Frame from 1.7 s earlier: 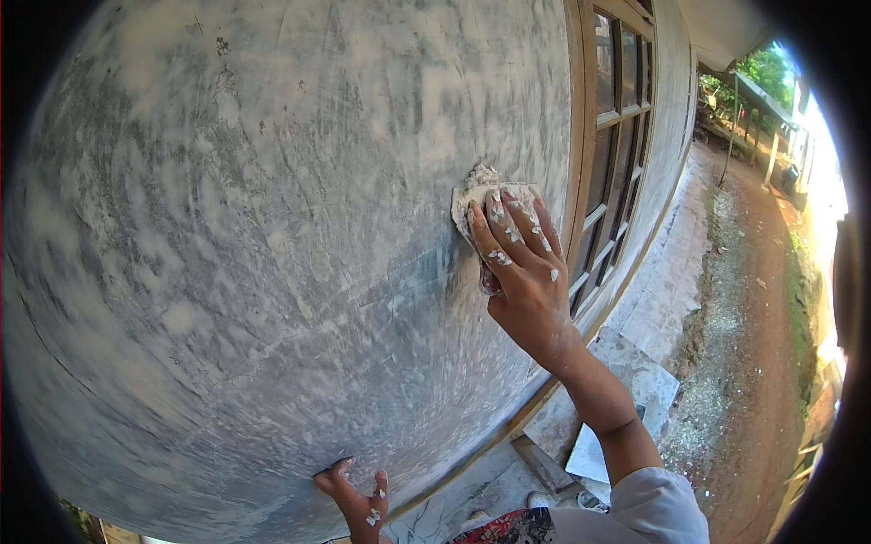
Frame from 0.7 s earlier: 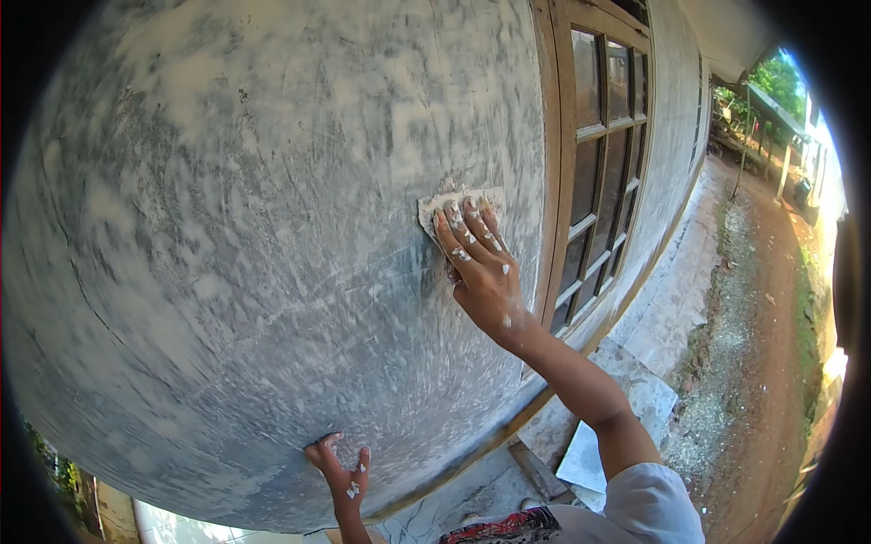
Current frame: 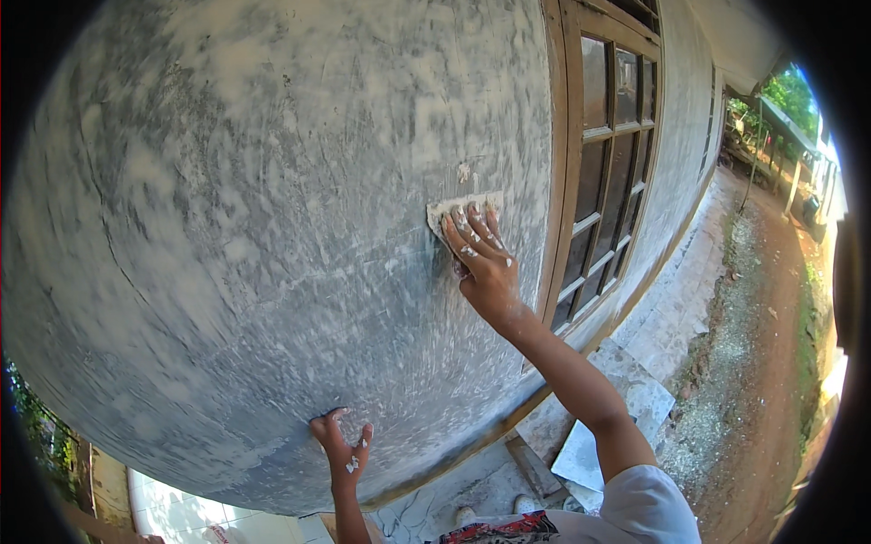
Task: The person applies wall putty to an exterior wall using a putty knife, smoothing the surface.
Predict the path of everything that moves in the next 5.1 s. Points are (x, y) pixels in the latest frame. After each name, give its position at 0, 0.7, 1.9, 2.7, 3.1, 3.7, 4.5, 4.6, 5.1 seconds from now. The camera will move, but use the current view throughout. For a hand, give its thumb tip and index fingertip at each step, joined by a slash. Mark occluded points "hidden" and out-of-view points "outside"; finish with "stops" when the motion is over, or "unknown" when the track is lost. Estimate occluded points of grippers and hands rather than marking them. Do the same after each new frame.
wide putty knife: (464, 226) (466, 263) (474, 203) (523, 248) (461, 232) (439, 289) (474, 280) (471, 209) (472, 274)
left hand: (368, 428)/(343, 414) (370, 431)/(341, 416) (372, 432)/(345, 412) (373, 437)/(346, 414) (379, 449)/(350, 417) (374, 441)/(347, 413) (368, 434)/(348, 415) (366, 431)/(350, 412) (309, 383)/(302, 375)
right hand: (459, 259)/(443, 220) (466, 293)/(448, 258) (476, 241)/(457, 197) (521, 248)/(521, 232) (443, 269)/(461, 221) (449, 312)/(441, 278) (485, 303)/(457, 280) (482, 252)/(451, 225) (487, 295)/(455, 276)

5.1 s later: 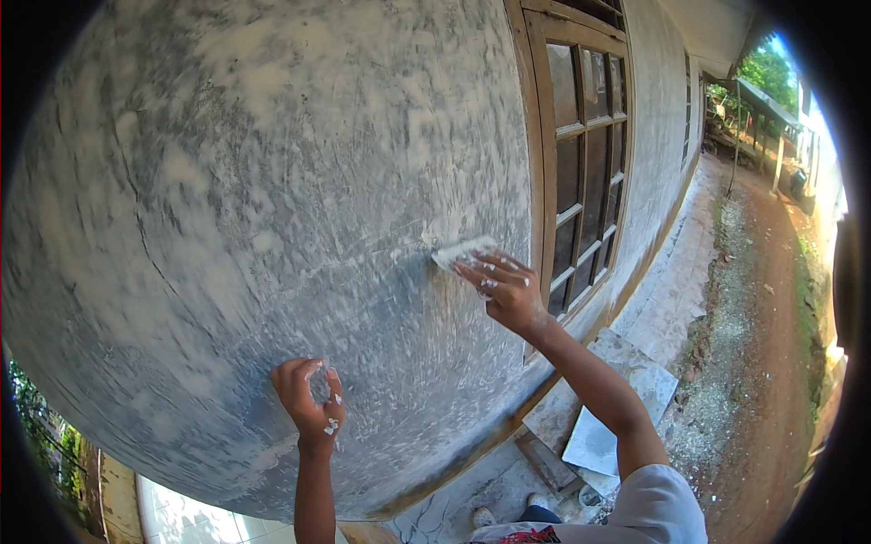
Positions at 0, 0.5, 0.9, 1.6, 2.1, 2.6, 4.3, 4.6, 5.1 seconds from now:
wide putty knife: (468, 261) (468, 302) (452, 220) (445, 253) (474, 197) (485, 232) (491, 261) (512, 254) (486, 255)
left hand: (325, 371)/(318, 363) (306, 332)/(300, 329) (306, 328)/(298, 327) (303, 328)/(298, 329) (306, 330)/(298, 332) (308, 327)/(298, 328) (308, 325)/(296, 325) (308, 326)/(296, 326) (318, 331)/(296, 328)
right hand: (484, 280)/(453, 263) (471, 318)/(449, 301) (454, 252)/(433, 227) (446, 282)/(427, 252) (477, 227)/(463, 195) (503, 252)/(479, 234) (501, 279)/(479, 260) (517, 277)/(510, 244) (469, 287)/(483, 245)

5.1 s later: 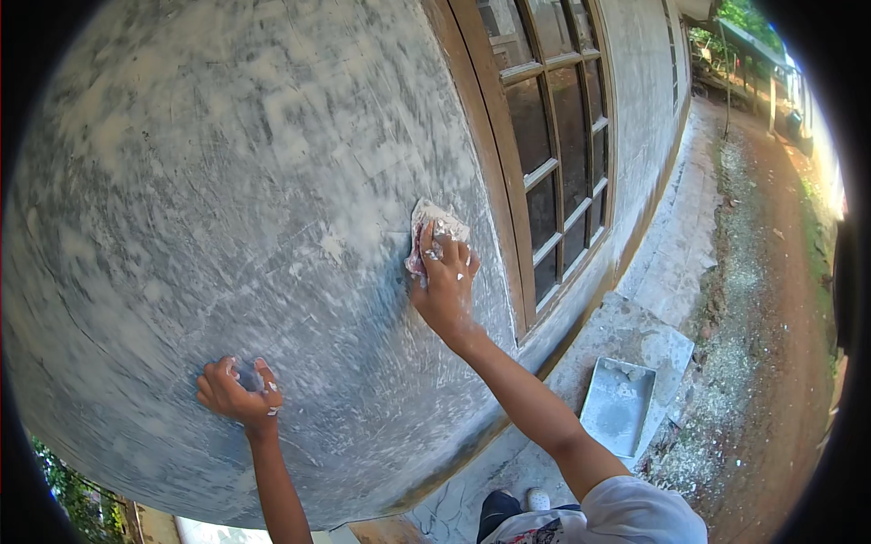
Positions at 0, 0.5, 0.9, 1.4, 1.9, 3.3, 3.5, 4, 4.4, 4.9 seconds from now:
wide putty knife: (435, 238) (452, 277) (435, 285) (260, 171) (303, 207) (327, 232) (288, 156) (329, 236) (249, 111) (420, 332)
left hand: (254, 357)/(232, 356) (251, 352)/(233, 352) (252, 354)/(234, 353) (255, 360)/(236, 358) (262, 363)/(247, 357) (260, 357)/(249, 352) stops
right hand: (422, 278)/(428, 228) (453, 283)/(445, 272) (459, 270)/(447, 266) (275, 217)/(228, 181) (318, 255)/(271, 220) (325, 223)/(324, 192) (295, 154)/(292, 121) (347, 272)/(303, 254) (288, 140)/(233, 141) (426, 335)/(398, 331)

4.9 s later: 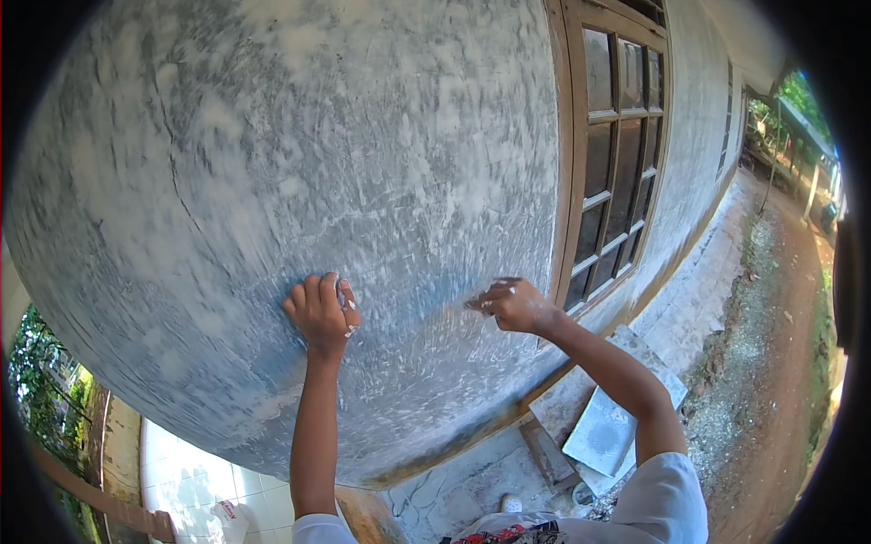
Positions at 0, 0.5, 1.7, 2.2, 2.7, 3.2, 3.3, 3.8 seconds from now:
wide putty knife: (483, 299) (472, 247) (522, 258) (511, 215) (479, 115) (425, 147) (400, 67) (427, 196)
right hand: (486, 303)/(466, 293) (479, 272)/(457, 250) (529, 275)/(513, 261) (515, 242)/(503, 222) (507, 136)/(475, 112) (451, 155)/(420, 137) (436, 101)/(403, 84) (449, 205)/(415, 184)

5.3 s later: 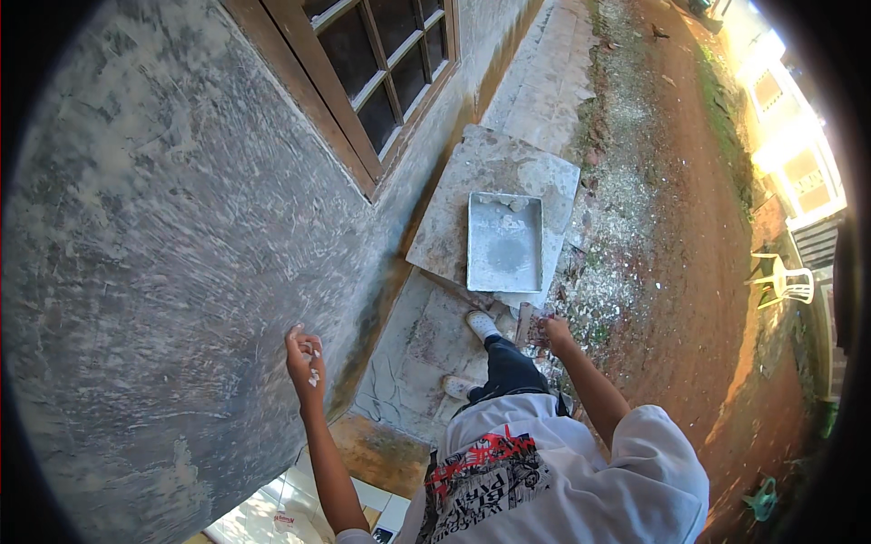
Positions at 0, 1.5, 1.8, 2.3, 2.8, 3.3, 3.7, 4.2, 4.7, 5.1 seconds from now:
wide putty knife: (533, 328) (531, 203) (535, 198) (527, 205) (542, 212) (530, 214) (532, 215) (547, 234) (548, 242) (533, 232)
left hand: (314, 341)/(301, 327) (477, 259)/(473, 262) stops
right hand: (540, 320)/(538, 317) (541, 209)/(528, 199) (541, 204)/(530, 195) (535, 209)/(528, 203) (547, 212)/(543, 210) (538, 216)/(536, 214) (536, 218)/(537, 215) (548, 228)/(552, 230) (548, 237)/(550, 238) (533, 225)/(535, 225)

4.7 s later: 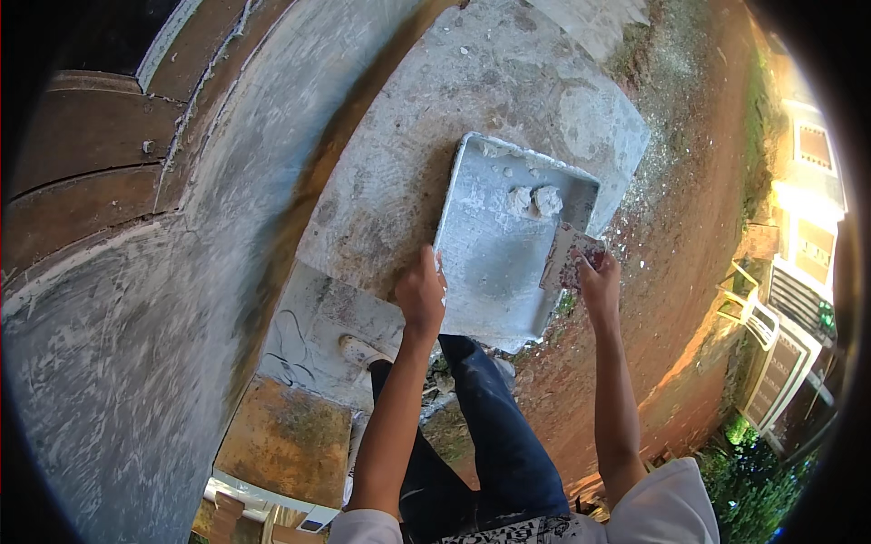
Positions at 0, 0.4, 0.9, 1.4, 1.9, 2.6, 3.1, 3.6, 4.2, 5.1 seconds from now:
wide putty knife: (570, 258) (551, 228) (539, 233) (502, 218) (487, 210) (505, 234) (437, 494) outside outside hidden
left hand: (437, 255)/(430, 256) (439, 255)/(432, 255) (437, 261)/(431, 257) (436, 259)/(431, 258) (437, 261)/(432, 256) (429, 264)/(414, 242) outside/(279, 454) outside unknown
right hand: (575, 252)/(575, 249) (555, 218)/(556, 215) (550, 223)/(544, 222) (518, 213)/(514, 212) (495, 201)/(490, 203) (509, 219)/(513, 231) (457, 486)/(455, 479) outside unknown

